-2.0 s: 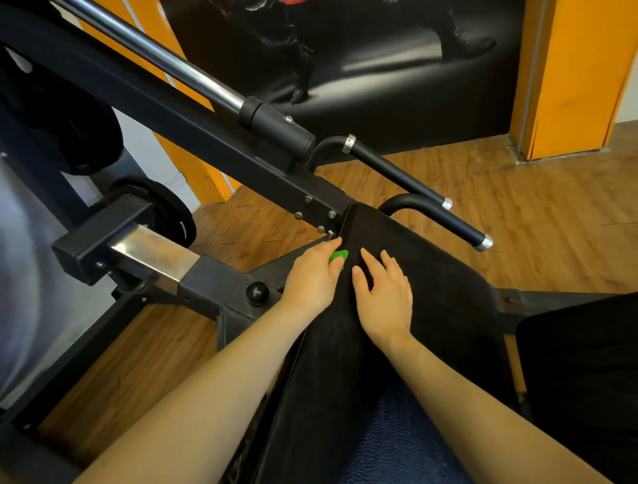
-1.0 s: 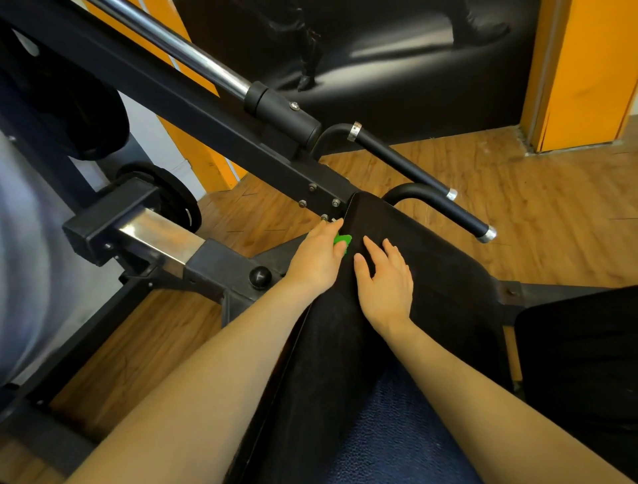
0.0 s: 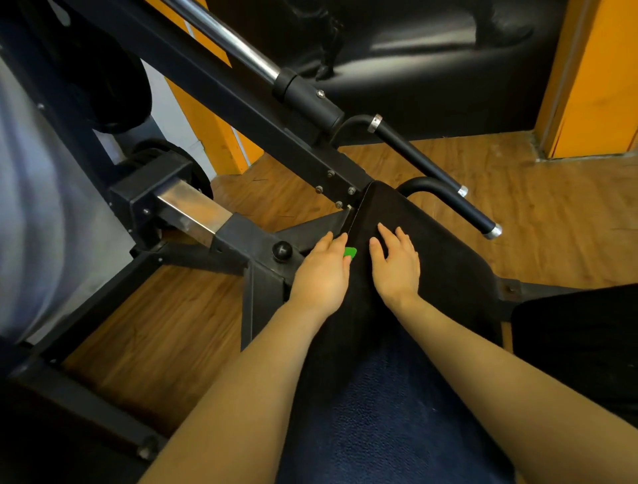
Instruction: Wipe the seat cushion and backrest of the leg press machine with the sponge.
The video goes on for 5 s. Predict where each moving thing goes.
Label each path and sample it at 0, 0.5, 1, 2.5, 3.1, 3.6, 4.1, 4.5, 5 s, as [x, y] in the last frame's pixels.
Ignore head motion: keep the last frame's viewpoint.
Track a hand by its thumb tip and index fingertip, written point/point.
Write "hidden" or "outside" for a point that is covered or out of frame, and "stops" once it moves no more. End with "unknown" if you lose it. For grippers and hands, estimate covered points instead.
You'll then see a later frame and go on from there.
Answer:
green and black sponge: [347, 253] [339, 261] [341, 263] [318, 315] [325, 299] [298, 353] [302, 351] [285, 394] [297, 376]
left hand: [347, 251]/[343, 228] [338, 264]/[332, 237] [338, 265]/[332, 237] [323, 318]/[317, 278] [333, 302]/[317, 259] [302, 364]/[294, 313] [304, 365]/[296, 314] [262, 429]/[267, 357] [303, 395]/[291, 333]
right hand: [375, 237]/[383, 223] [380, 288]/[388, 264] [355, 316]/[358, 287] [357, 318]/[360, 289] [356, 318]/[361, 290] [357, 319]/[360, 292] [357, 378]/[361, 341] stops

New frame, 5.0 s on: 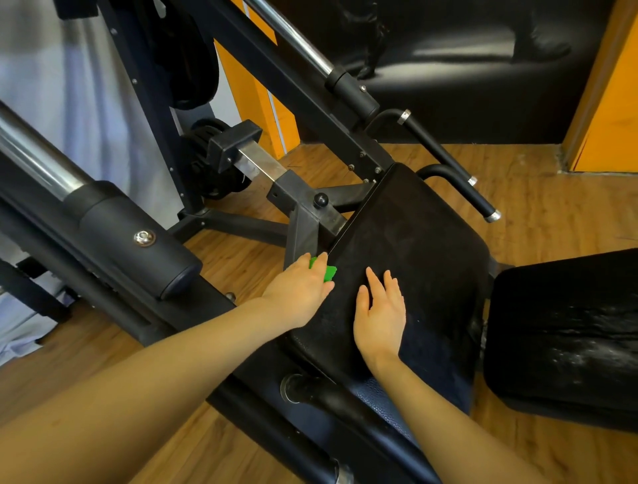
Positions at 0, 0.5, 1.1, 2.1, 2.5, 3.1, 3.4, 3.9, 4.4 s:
green and black sponge: [326, 271] [311, 295] [367, 269] [359, 289] [375, 298] outside hidden hidden hidden
left hand: [329, 281]/[324, 245] [314, 314]/[310, 269] [353, 283]/[377, 245] [335, 241]/[339, 234] [347, 263]/[349, 247] [505, 131]/[510, 102] unknown
right hand: [366, 286]/[373, 267] [366, 286]/[372, 269] [403, 293]/[410, 277] [342, 280]/[370, 268] [358, 293]/[376, 274] [622, 118]/outside unknown

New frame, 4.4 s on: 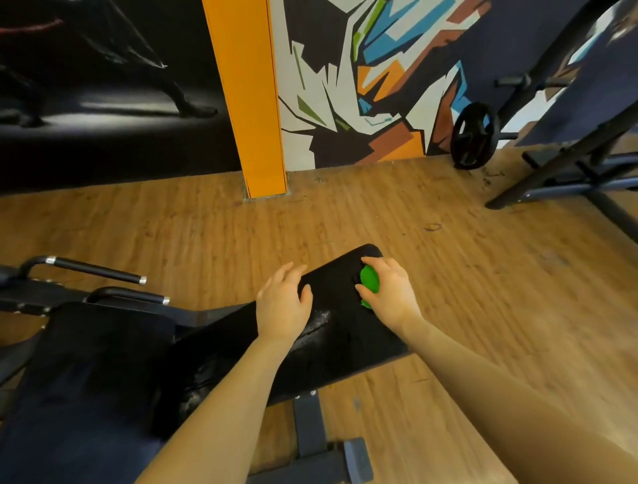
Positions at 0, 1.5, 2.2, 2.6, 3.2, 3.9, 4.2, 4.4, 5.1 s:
green and black sponge: [369, 281] [347, 264] [363, 281] [356, 257] [357, 269] [356, 255] [363, 269] [360, 257] [372, 268]
left hand: [305, 284]/[301, 263] [340, 285]/[337, 269] stops
right hand: [358, 285]/[364, 257] [338, 258]/[339, 250] [354, 278]/[350, 264] [347, 254]/[350, 247] [349, 274]/[350, 259] [347, 258]/[355, 255] [354, 275]/[358, 264] [352, 264]/[353, 247] [361, 274]/[364, 260]

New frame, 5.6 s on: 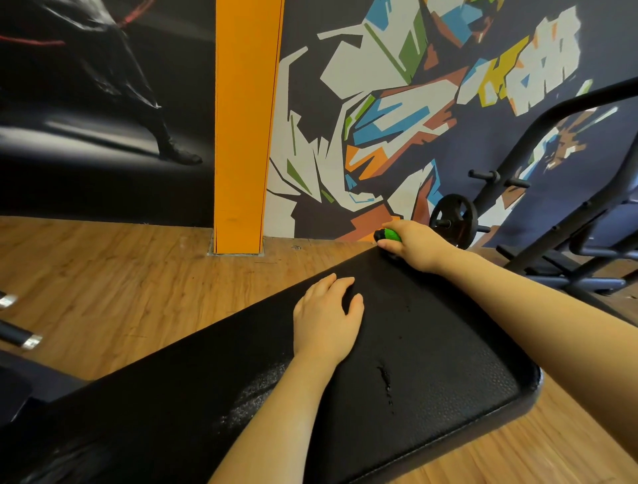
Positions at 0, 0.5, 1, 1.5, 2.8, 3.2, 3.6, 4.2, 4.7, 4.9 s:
green and black sponge: [390, 237] [424, 264] [420, 263] [404, 285] [406, 303] [411, 306] [407, 288] [425, 297] [433, 294] [448, 310]
left hand: [356, 289]/[349, 268] [355, 290]/[348, 269] [356, 289]/[347, 270] [350, 305]/[337, 285] [347, 310]/[337, 286] stops
right hand: [378, 243]/[382, 232] [408, 268]/[405, 255] [407, 270]/[407, 251] [390, 289]/[387, 271] [396, 306]/[391, 287] [401, 312]/[393, 288] [395, 291]/[395, 271] [411, 302]/[407, 271] [414, 299]/[416, 266] [429, 313]/[425, 279]

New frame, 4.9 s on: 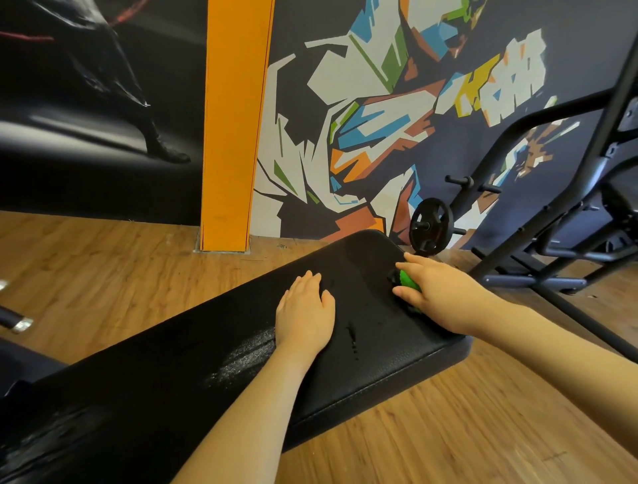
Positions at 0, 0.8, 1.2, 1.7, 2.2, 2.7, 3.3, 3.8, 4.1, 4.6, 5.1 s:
green and black sponge: [407, 282] [424, 290] [394, 279] [408, 315] [382, 307] [388, 297] [411, 316] [401, 303] [388, 282] [345, 249] [326, 241]
left hand: [324, 285]/[316, 266] [324, 285]/[316, 266] [323, 285]/[316, 266] [323, 285]/[315, 267] [323, 285]/[314, 266] [324, 285]/[315, 266] [323, 286]/[315, 267] [309, 279]/[304, 262] [281, 288]/[273, 275] stops
right hand: [390, 284]/[389, 258] [404, 292]/[403, 265] [369, 281]/[372, 263] [389, 316]/[373, 296] [364, 308]/[354, 290] [372, 303]/[358, 284] [391, 315]/[374, 293] [381, 305]/[369, 286] [371, 287]/[361, 271] [334, 253]/[335, 253] [312, 244]/[328, 234]

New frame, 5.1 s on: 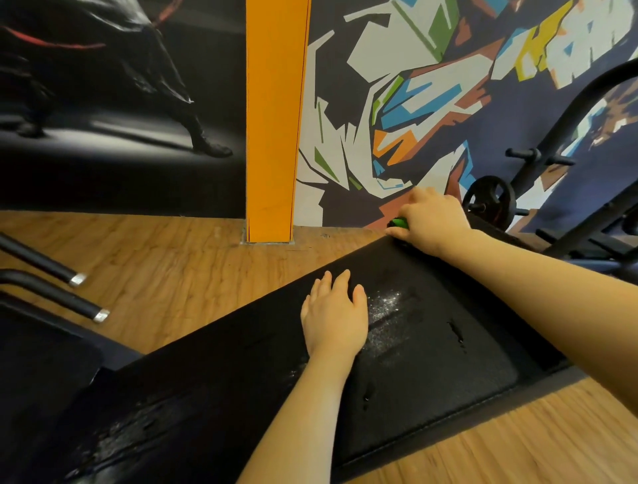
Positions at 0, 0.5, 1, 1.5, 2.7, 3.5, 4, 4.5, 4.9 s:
green and black sponge: [399, 224] [397, 230] [396, 236] [377, 236] [375, 260] [392, 278] [397, 268] [427, 294] [408, 248]
right hand: [384, 227]/[399, 217] [379, 223]/[390, 233] [392, 249]/[393, 245] [373, 238]/[374, 237] [366, 266]/[361, 256] [383, 283]/[368, 264] [393, 276]/[377, 255] [420, 301]/[398, 276] [404, 254]/[392, 237]

